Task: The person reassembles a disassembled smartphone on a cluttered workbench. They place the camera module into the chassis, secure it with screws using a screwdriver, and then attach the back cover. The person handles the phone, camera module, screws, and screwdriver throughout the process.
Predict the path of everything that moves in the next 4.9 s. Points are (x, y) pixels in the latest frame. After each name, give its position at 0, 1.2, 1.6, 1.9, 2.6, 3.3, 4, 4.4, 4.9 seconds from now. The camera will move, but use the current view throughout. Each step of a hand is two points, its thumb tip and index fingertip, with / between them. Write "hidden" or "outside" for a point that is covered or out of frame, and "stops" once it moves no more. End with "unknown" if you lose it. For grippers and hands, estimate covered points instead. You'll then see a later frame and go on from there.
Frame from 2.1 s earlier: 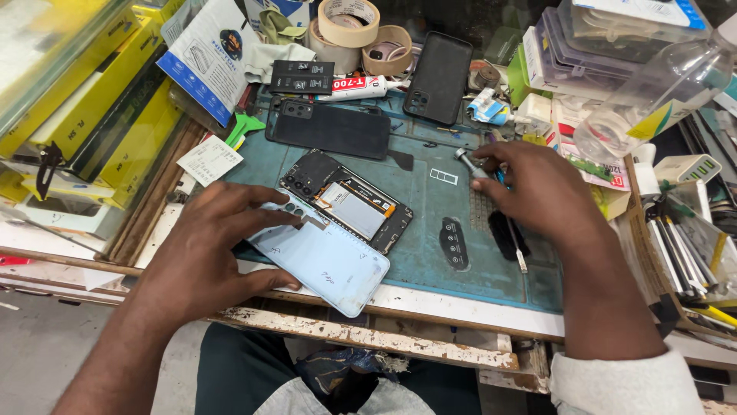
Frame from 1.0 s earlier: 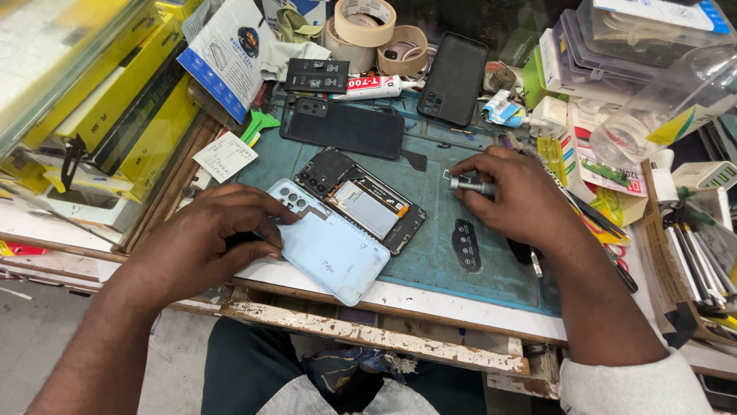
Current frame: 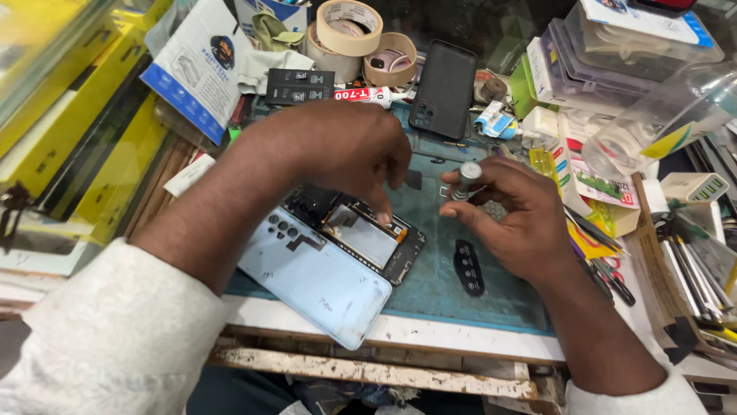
silver precision screwdriver: (464, 186) (457, 205) (459, 195) (456, 197) (456, 193) (454, 195) (445, 202) (453, 195) (445, 192)
left hand: (379, 222)/(386, 183) (359, 256)/(400, 206) (357, 258)/(403, 215) stops
right hand: (447, 211)/(453, 183) (444, 222)/(450, 199) (449, 212)/(457, 186) (445, 215)/(452, 190) (444, 211)/(452, 185) (439, 216)/(455, 180) (433, 223)/(440, 168) (437, 215)/(447, 153) (445, 209)/(436, 147)

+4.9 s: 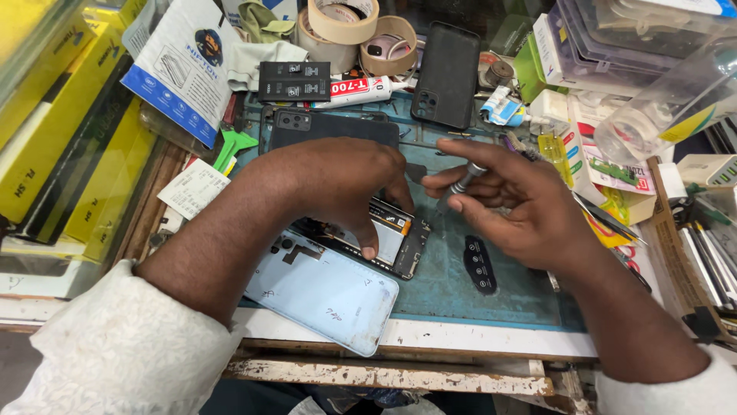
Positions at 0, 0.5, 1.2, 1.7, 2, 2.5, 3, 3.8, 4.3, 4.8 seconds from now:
silver precision screwdriver: (457, 189) (464, 194) (468, 192) (468, 191) (469, 189) (470, 197) (477, 196) (482, 186) (448, 218) (432, 231)
left hand: (367, 262)/(413, 212) (364, 261)/(415, 216) (360, 257)/(415, 212) (362, 257)/(416, 209) (363, 256)/(408, 211) (369, 261)/(413, 218) (382, 267)/(421, 223) (384, 251)/(416, 211) stops
right hand: (457, 207)/(447, 142) (459, 218)/(455, 149) (457, 214)/(458, 146) (463, 216)/(463, 142) (463, 214)/(463, 137) (458, 219)/(462, 151) (470, 218)/(468, 142) (473, 210)/(493, 123) (437, 232)/(441, 221) (432, 247)/(432, 221)

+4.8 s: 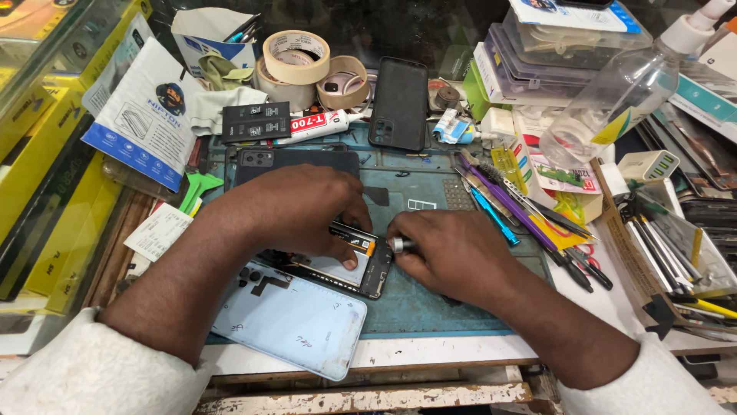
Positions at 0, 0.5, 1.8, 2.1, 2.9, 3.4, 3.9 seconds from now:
silver precision screwdriver: (397, 246) (397, 255) (419, 223) (417, 226) (419, 235) (411, 243) (409, 238)
left hand: (347, 269)/(368, 232) (348, 272)/(365, 232) (333, 270)/(350, 226) (335, 271)/(351, 229) stops
right hand: (398, 260)/(396, 236) (402, 267)/(404, 240) (414, 240)/(409, 187) (410, 242)/(405, 194) (401, 256)/(413, 213) (409, 258)/(389, 212) (404, 261)/(388, 203)

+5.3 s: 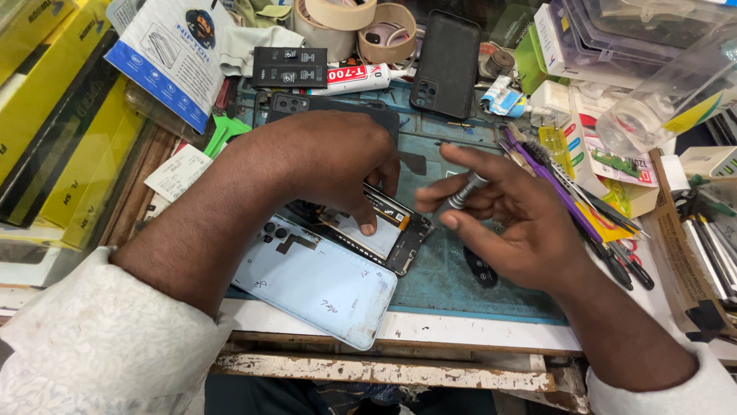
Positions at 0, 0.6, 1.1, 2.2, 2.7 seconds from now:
silver precision screwdriver: (456, 199) (456, 198) (457, 199) (459, 195) (513, 146)
left hand: (371, 239)/(383, 196) (363, 242)/(386, 197) (357, 251)/(388, 197) (371, 251)/(393, 190) (369, 248)/(393, 193)
right hand: (446, 223)/(443, 154) (451, 218)/(450, 145) (444, 226)/(448, 154) (450, 219)/(455, 140) (498, 167)/(530, 78)

